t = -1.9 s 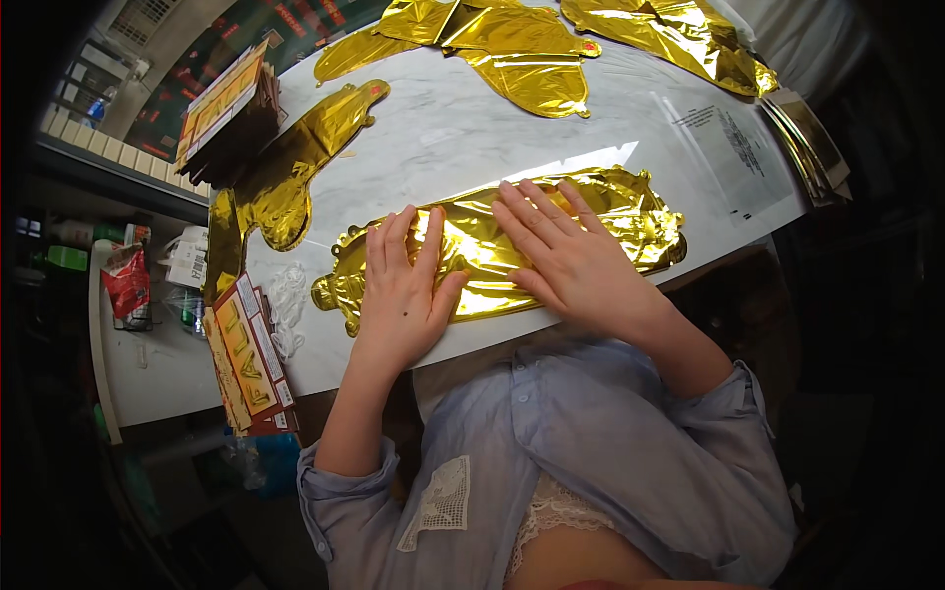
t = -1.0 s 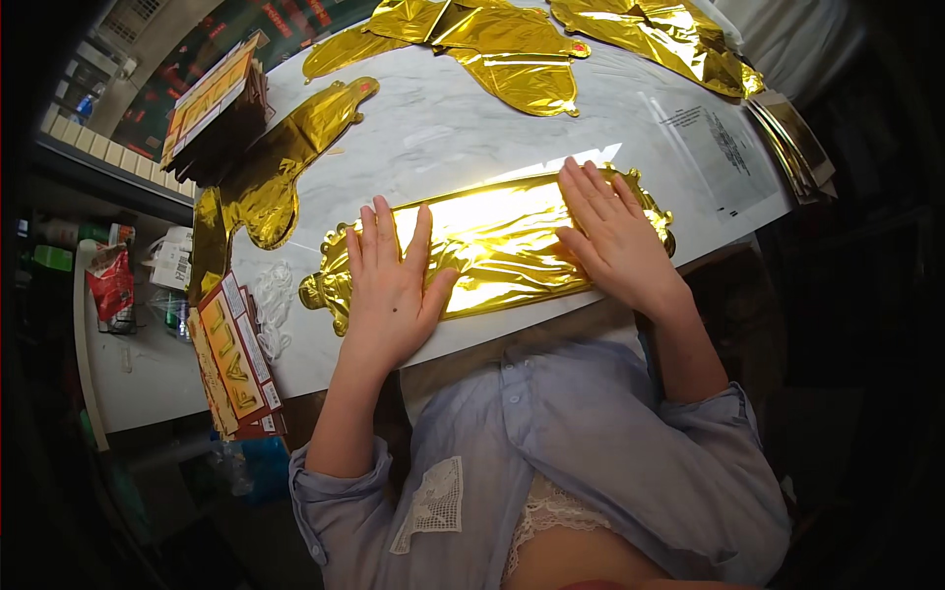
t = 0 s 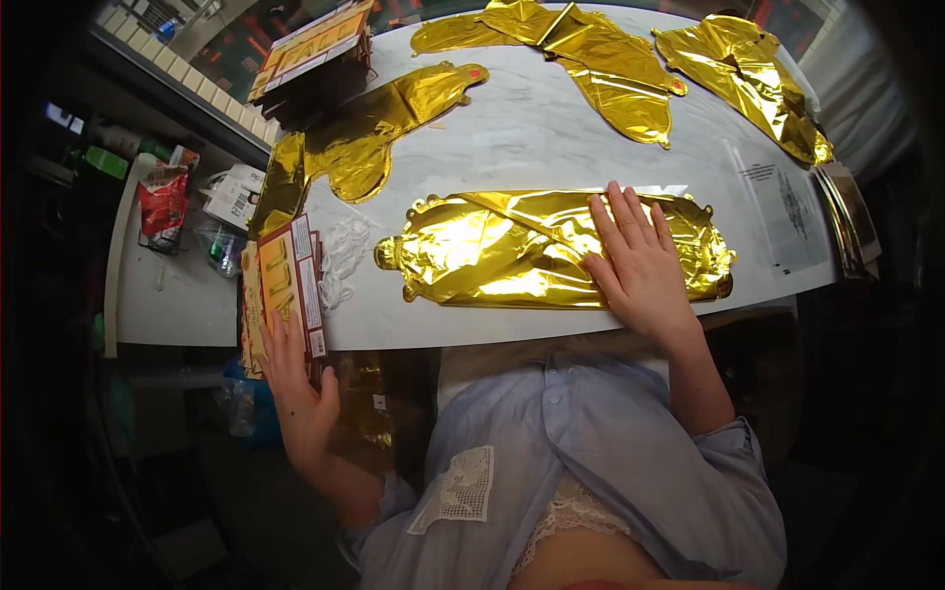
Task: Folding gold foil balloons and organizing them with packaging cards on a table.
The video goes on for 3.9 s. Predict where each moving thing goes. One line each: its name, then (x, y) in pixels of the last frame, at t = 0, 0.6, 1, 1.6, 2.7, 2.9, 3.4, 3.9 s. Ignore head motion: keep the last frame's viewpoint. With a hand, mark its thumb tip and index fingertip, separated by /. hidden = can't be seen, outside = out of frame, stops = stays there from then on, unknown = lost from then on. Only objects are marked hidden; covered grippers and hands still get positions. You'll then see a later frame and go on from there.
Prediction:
gold foil balloon: (546, 248) (546, 248) (546, 248) (546, 248) (546, 248) (546, 248) (603, 250) (609, 250)
FALL packaging card: (281, 295) (262, 315) (533, 255) (531, 228) (545, 252) (539, 252) (537, 254) (526, 257)
left hand: (323, 361)/(301, 310) (250, 415)/(238, 408) (510, 337)/(527, 309) (496, 309)/(526, 292) (544, 283)/(562, 233) (533, 282)/(550, 233) (534, 285)/(554, 233) (531, 291)/(536, 218)

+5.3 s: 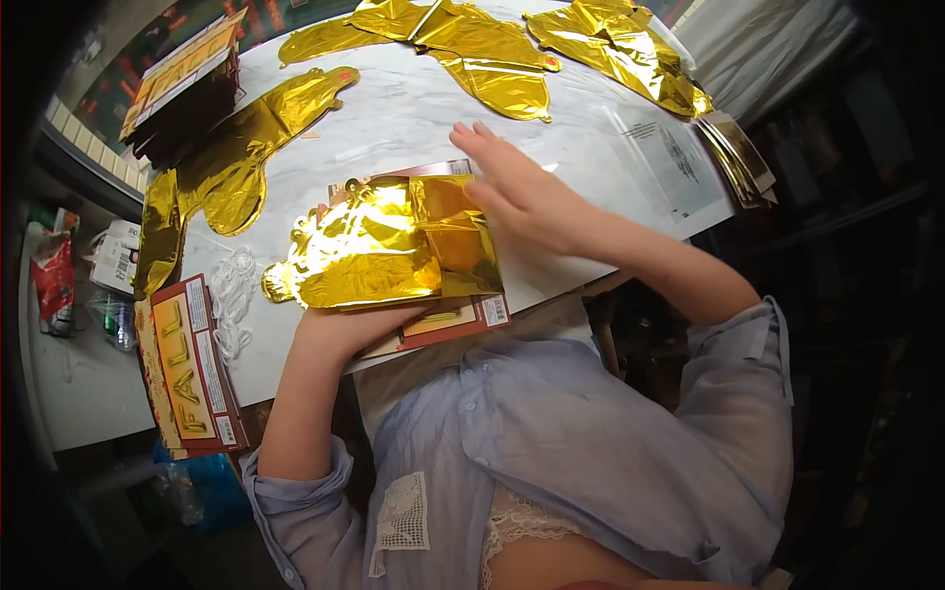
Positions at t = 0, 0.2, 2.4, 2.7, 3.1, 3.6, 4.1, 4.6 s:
gold foil balloon: (406, 243) (399, 244) hidden (320, 264) (320, 264) (320, 264) (385, 249) (379, 221)
FALL packaging card: (439, 319) (436, 321) (136, 330) (427, 221) (414, 206) (514, 140) (546, 164) (546, 164)
left hand: (435, 300)/(414, 247) (427, 303)/(407, 252) (204, 478)/(164, 437) (409, 329)/(417, 271) (419, 330)/(397, 261) (419, 330)/(389, 261) (421, 333)/(398, 269) (428, 313)/(417, 239)
right hand: (469, 187)/(453, 134) (451, 248)/(446, 175) unknown

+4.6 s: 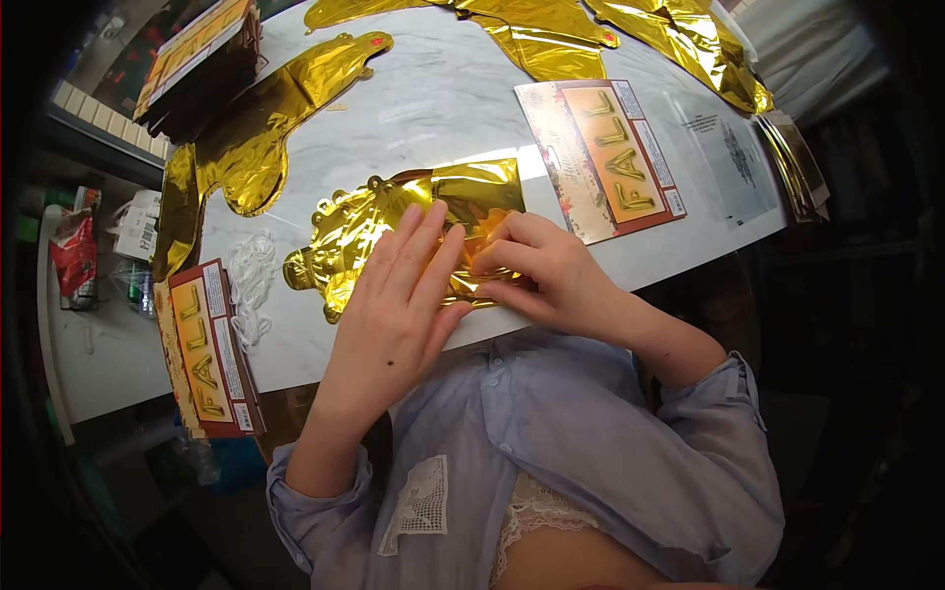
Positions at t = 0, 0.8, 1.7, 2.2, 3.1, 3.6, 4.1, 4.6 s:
gold foil balloon: (413, 206) (432, 239) (437, 249) (423, 248) (428, 235) (427, 239) stops
left hand: (461, 309)/(454, 230) (456, 297)/(453, 219) (452, 294)/(445, 218) (463, 350)/(486, 314) (461, 294)/(468, 269) (457, 293)/(462, 271) (449, 292)/(466, 266) (448, 291)/(468, 242)
right hand: (484, 291)/(484, 270) (464, 185)/(462, 170) (454, 184)/(453, 173) (461, 188)/(451, 171) (452, 183)/(451, 167) (456, 199)/(457, 170) (449, 176)/(460, 157) (456, 181)/(465, 167)

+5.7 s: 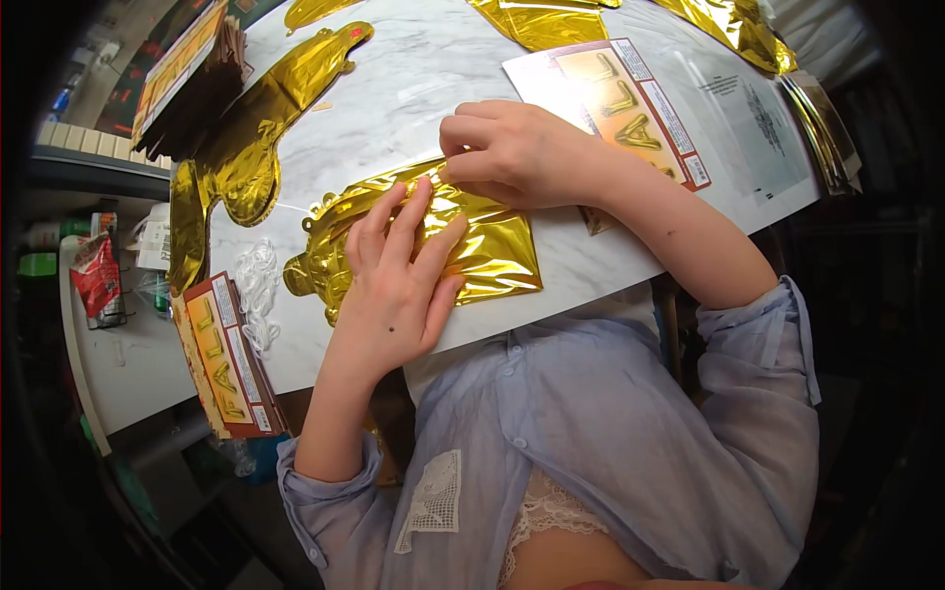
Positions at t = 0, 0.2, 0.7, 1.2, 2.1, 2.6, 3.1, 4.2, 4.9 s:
gold foil balloon: (431, 239) (431, 239) (429, 231) (433, 231) (421, 220) (428, 230) (428, 230) (428, 230) (323, 275)
FALL packaging card: (610, 117) (610, 117) (610, 117) (610, 117) (610, 117) (610, 117) (608, 129) (512, 199) (466, 213)
left hand: (449, 279)/(455, 223) (449, 276)/(455, 224) (447, 271)/(455, 221) (457, 270)/(453, 220) (443, 281)/(448, 244) (436, 271)/(406, 187) (440, 271)/(407, 187) (416, 275)/(400, 179) (301, 269)/(267, 187)
right hand: (462, 180)/(463, 174) (487, 180)/(464, 172) (493, 250)/(482, 199) (486, 246)/(474, 189) (471, 221)/(446, 181) (473, 217)/(440, 183) (614, 280)/(625, 165) (460, 244)/(429, 170) (415, 266)/(387, 191)

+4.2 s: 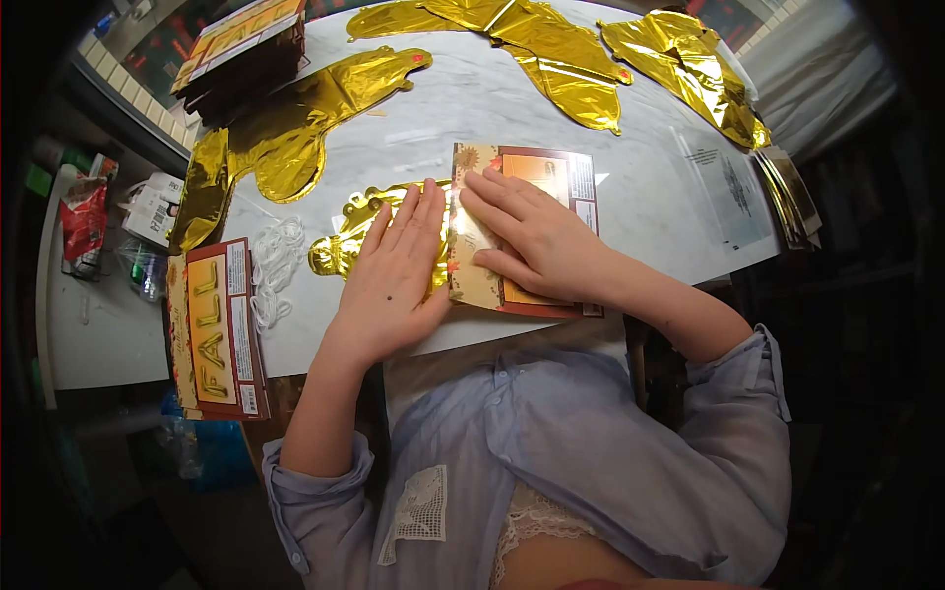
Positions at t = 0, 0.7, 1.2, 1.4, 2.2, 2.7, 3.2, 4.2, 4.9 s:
gold foil balloon: (369, 229) (376, 246) (371, 247) (374, 246) (359, 251) (354, 251) (389, 242) (354, 243) (350, 245)
FALL packaging card: (526, 230) (488, 236) (489, 235) (487, 235) stops
left hand: (434, 282)/(440, 192) (346, 244)/(325, 163) (334, 300)/(298, 269) (319, 261)/(314, 243) (345, 244)/(302, 213) (363, 259)/(343, 245) (409, 280)/(381, 224) (364, 248)/(329, 212) (368, 274)/(356, 248)
right hand: (480, 259)/(466, 190) (437, 272)/(424, 200) (438, 270)/(424, 199) (435, 269)/(421, 197) (429, 272)/(416, 202) (427, 275)/(415, 203) (431, 274)/(418, 201) (419, 274)/(404, 206) (432, 262)/(410, 210)

